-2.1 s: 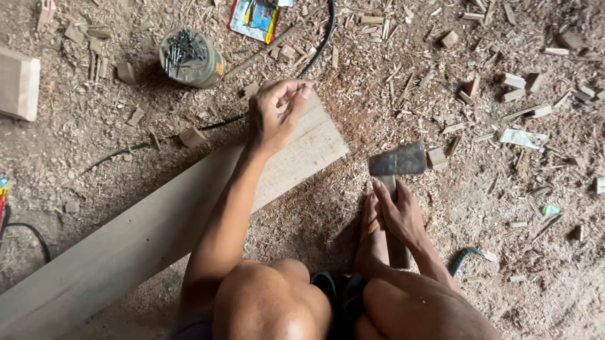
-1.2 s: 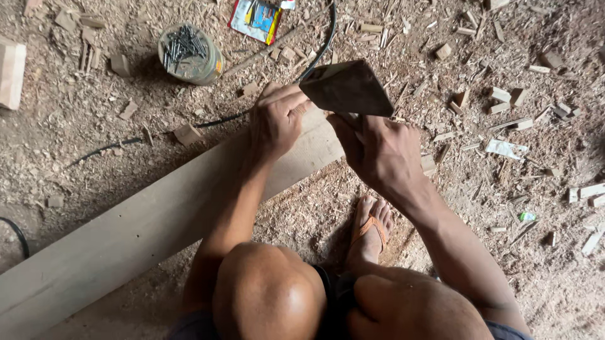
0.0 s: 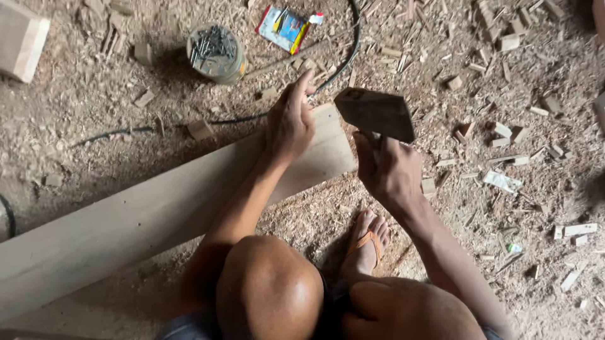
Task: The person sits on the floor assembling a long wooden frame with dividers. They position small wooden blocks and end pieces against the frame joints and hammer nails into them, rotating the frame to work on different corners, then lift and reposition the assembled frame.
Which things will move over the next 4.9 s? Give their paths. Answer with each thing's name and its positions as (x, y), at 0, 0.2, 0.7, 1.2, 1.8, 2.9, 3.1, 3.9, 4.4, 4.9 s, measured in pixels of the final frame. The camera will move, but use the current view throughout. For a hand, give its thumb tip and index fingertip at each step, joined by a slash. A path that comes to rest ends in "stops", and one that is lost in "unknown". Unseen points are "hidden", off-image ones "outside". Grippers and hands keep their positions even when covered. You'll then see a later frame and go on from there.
hammer with wedge-shaped metal head and wooden handle: (375, 117) (354, 103) (346, 150) (344, 152) (345, 152) (359, 172) (385, 184) (390, 169) (374, 182) (377, 212)
left hand: (299, 101)/(306, 65) (301, 105)/(308, 67) (261, 73)/(256, 65) (195, 38)/(192, 52) (258, 70)/(257, 63) (342, 159)/(343, 153) (344, 161)/(345, 154) (315, 141)/(320, 112) (313, 139)/(319, 115) (208, 203)/(214, 181)
right hand: (359, 135)/(368, 129) (359, 138)/(372, 134) (350, 170)/(362, 163) (347, 176)/(359, 182) (346, 176)/(358, 175) (370, 196)/(379, 184) (378, 204)/(388, 189) (377, 192)/(382, 184) (374, 192)/(379, 181) (367, 231)/(371, 232)

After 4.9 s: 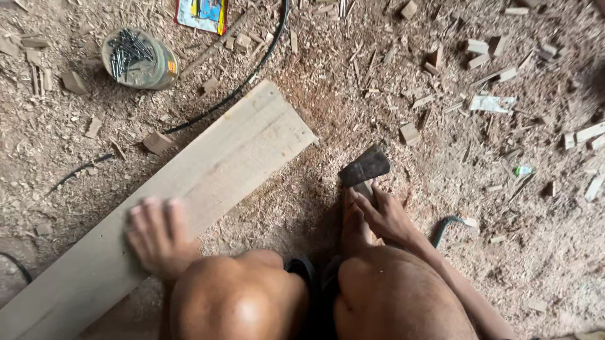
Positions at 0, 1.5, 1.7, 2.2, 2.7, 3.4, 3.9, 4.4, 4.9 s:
hammer with wedge-shaped metal head and wooden handle: (365, 174) (328, 199) stops
long wooden box frame with divider: (128, 241) (131, 186) (129, 188) (122, 187) (113, 205) (122, 226) (88, 250) (86, 237) (88, 218)
left hand: (186, 212)/(180, 190) (121, 188)/(105, 139) (126, 190)/(109, 142) (124, 186)/(108, 139) (134, 210)/(118, 156) (139, 177)/(127, 154) (161, 203)/(119, 184) (81, 211)/(59, 207) (77, 190)/(51, 189)
right hand: (356, 196)/(364, 196) outside outside outside outside (274, 240)/(278, 238) (241, 128)/(200, 110) (213, 96)/(188, 83) (211, 83)/(193, 58)

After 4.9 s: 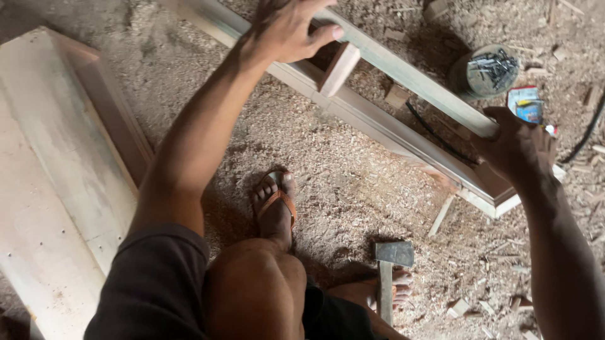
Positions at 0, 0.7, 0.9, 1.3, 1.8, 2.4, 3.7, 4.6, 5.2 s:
long wooden box frame with divider: (340, 68) (339, 71) (330, 84) (310, 121) (302, 131) (295, 145) (140, 127) outside (61, 266)
left hand: (339, 35)/(329, 7) (336, 51)/(326, 12) (305, 72)/(315, 32) (266, 121)/(284, 84) (238, 114)/(228, 111) (221, 148)/(250, 140) (107, 179)/(138, 156) outside outside
right hand: (468, 135)/(485, 113) (476, 137)/(485, 119) (460, 157)/(471, 130) (415, 207)/(435, 168) (440, 219)/(471, 182) (448, 226)/(470, 212) (343, 159)/(355, 144) unknown

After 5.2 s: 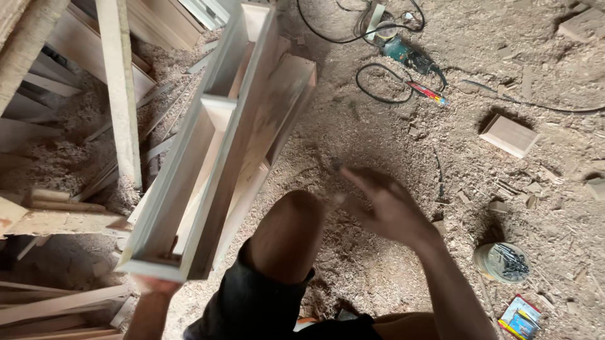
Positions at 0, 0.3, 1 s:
long wooden box frame with divider: (213, 137) (226, 153) (213, 121)
left hand: (147, 242)/(166, 235) (152, 254)/(166, 254) (119, 201)/(92, 200)
right hand: (337, 202)/(338, 170) (400, 204)/(395, 189) (434, 254)/(442, 247)

